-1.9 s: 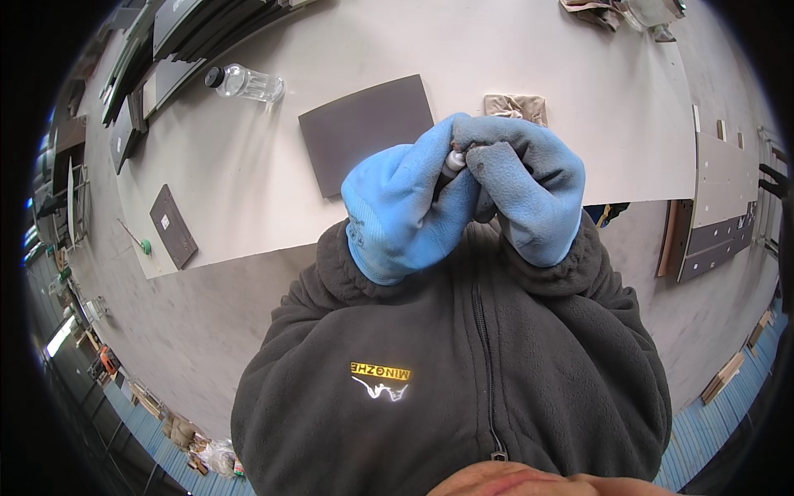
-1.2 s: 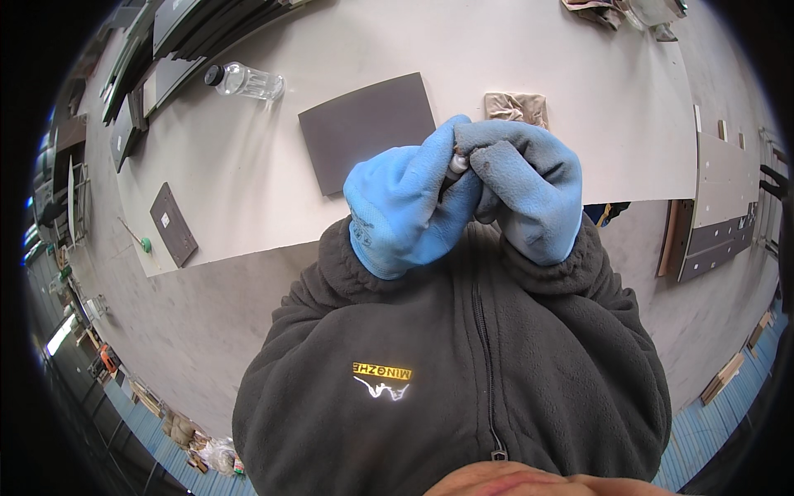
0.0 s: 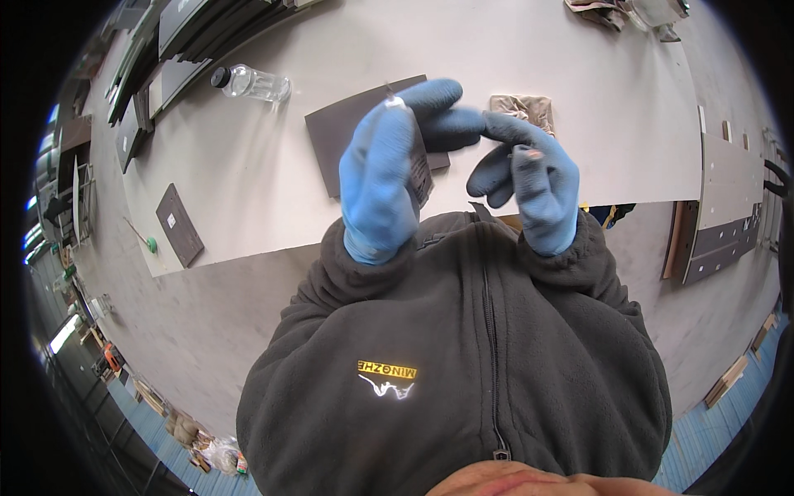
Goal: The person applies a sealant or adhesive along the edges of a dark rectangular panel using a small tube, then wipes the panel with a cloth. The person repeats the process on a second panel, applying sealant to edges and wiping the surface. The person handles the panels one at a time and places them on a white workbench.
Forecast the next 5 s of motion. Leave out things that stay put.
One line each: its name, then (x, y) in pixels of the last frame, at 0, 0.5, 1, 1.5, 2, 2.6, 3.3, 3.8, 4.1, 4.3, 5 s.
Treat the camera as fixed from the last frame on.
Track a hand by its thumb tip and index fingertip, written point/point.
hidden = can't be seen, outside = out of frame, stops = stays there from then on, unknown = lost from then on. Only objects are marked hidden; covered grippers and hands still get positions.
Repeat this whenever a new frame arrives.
small gray sealant tube with white nozzle: (417, 161) (467, 154) (486, 170) (490, 155) (495, 151) (495, 149) (454, 95) (453, 91) (448, 91) (451, 92) (457, 92)
left hand: (391, 107)/(447, 91) (461, 132)/(496, 105) (519, 195)/(544, 168) (528, 201)/(540, 157) (512, 162)/(542, 165) (514, 161)/(540, 166) (460, 93)/(479, 99) (441, 82)/(467, 89) (436, 80)/(461, 82) (439, 88)/(463, 91) (447, 86)/(465, 87)
right hand: (512, 142)/(479, 129) (459, 200)/(452, 209) (477, 211)/(445, 197) (485, 188)/(465, 205) (497, 192)/(482, 193) (490, 188)/(477, 197) (458, 118)/(456, 143) (453, 106)/(459, 121) (437, 110)/(454, 106) (433, 102)/(452, 94) (447, 108)/(460, 98)

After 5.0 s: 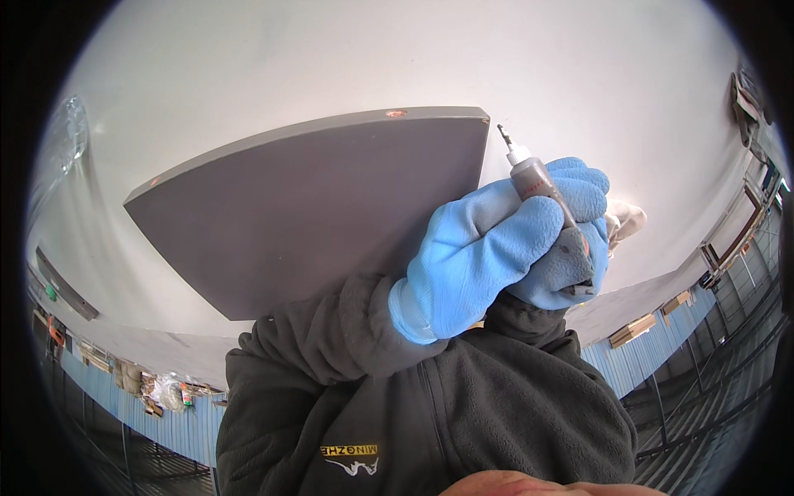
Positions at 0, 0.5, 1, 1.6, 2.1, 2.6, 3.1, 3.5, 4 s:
small gray sealant tube with white nozzle: (546, 198) (541, 191) (542, 192) (544, 191) (542, 188) (541, 187) (543, 185) (560, 204) (591, 260)
left hand: (548, 214)/(570, 198) (543, 212)/(562, 180) (545, 210)/(565, 180) (547, 210)/(570, 191) (548, 209)/(570, 185) (549, 198)/(573, 183) (549, 207)/(572, 195) (561, 229)/(586, 202) (576, 278)/(610, 220)
right hand: (500, 226)/(532, 186) (495, 221)/(529, 184) (495, 213)/(520, 190) (502, 208)/(535, 183) (503, 206)/(529, 180) (500, 203)/(530, 187) (495, 219)/(527, 183) (551, 254)/(535, 183) (579, 291)/(597, 260)

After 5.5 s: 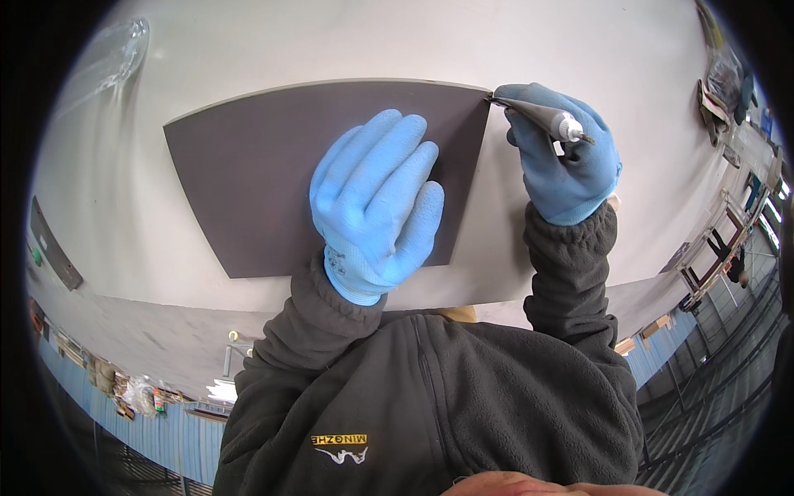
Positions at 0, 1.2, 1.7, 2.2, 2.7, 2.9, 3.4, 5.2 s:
small gray sealant tube with white nozzle: (541, 117) (553, 86) (548, 79) (548, 84) (559, 99) (566, 105) (562, 103) (544, 116)
right hand: (517, 110)/(516, 95) (531, 94)/(531, 94) (530, 86)/(527, 85) (522, 92)/(523, 91) (531, 103)/(534, 97) (535, 107)/(543, 100) (524, 95)/(540, 98) (498, 111)/(517, 102)

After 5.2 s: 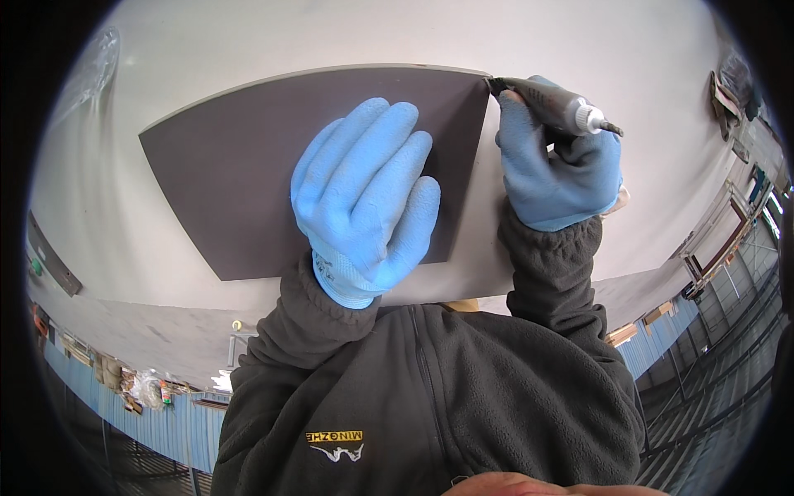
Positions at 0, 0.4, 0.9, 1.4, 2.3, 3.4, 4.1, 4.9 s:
small gray sealant tube with white nozzle: (552, 104) (570, 115) (619, 113) (654, 180) (549, 222) (543, 111) (570, 127) (568, 93)
left hand: (420, 174)/(423, 136) (420, 173)/(421, 135) (425, 171)/(425, 135) (508, 195)/(509, 157) (462, 193)/(505, 181) (464, 225)/(477, 212) (467, 223)/(481, 214) (469, 223)/(486, 217)
right hand: (500, 98)/(521, 88) (527, 95)/(543, 95) (592, 111)/(593, 91) (614, 155)/(631, 139) (502, 190)/(547, 133) (503, 113)/(517, 99) (524, 114)/(539, 100) (553, 96)/(546, 87)

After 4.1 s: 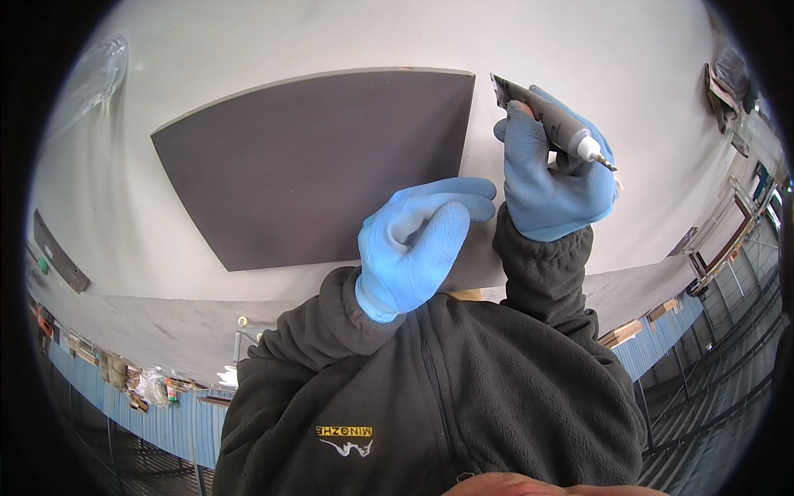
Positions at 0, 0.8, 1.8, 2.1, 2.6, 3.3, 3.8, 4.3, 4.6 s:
small gray sealant tube with white nozzle: (552, 120) (551, 88) (553, 44) (576, 110) (483, 191) outside (657, 463) (692, 427) (722, 339)
dark gray rectangular panel: (320, 165) (320, 165) (320, 165) (320, 165) (319, 181) outside outside outside (498, 490)
left hand: (456, 213)/(470, 205) (457, 214)/(474, 207) (455, 210)/(472, 200) (297, 207)/(264, 179) (221, 216)/(198, 202) outside outside outside outside
right hand: (507, 109)/(522, 95) (536, 91)/(530, 83) (535, 35)/(546, 58) (569, 104)/(550, 97) (486, 194)/(470, 147) outside (667, 470)/(685, 452) (704, 416)/(695, 436) (726, 336)/(723, 341)

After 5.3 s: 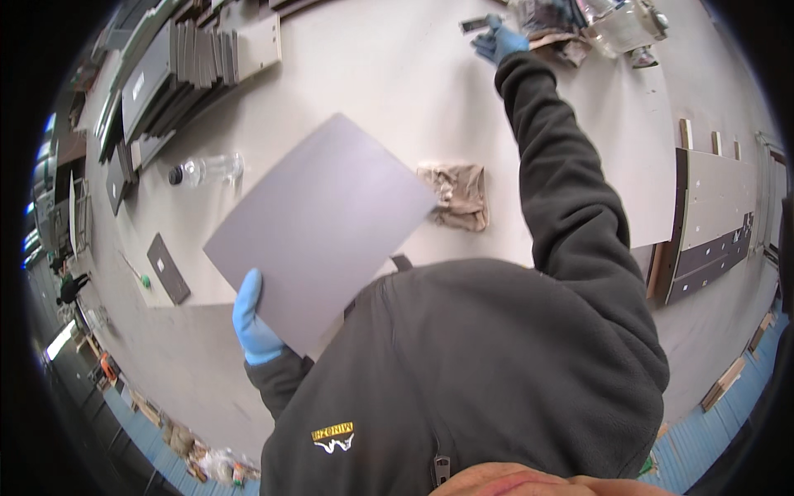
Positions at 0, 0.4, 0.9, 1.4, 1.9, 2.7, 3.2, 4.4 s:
dark gray rectangular panel: (320, 226) (291, 218) (327, 216) (346, 222) (351, 227) (358, 225) (355, 212) (343, 205)
beige wiping cloth: (454, 196) (450, 189) (435, 162) (353, 214) (358, 188) (349, 274) (495, 217) (395, 235)
left hand: (249, 282)/(267, 257) (240, 269)/(253, 246) (291, 249)/(300, 229) (313, 238)/(326, 225) (303, 239)/(335, 230) (314, 236)/(345, 238) (308, 248)/(323, 234) (340, 261)/(315, 233)
right hand: (483, 21)/(481, 28) (440, 222)/(430, 192) (438, 172)/(430, 162) (355, 232)/(340, 218) (351, 205)/(341, 188) (354, 305)/(339, 293) (512, 206)/(508, 198) (376, 215)/(377, 205)

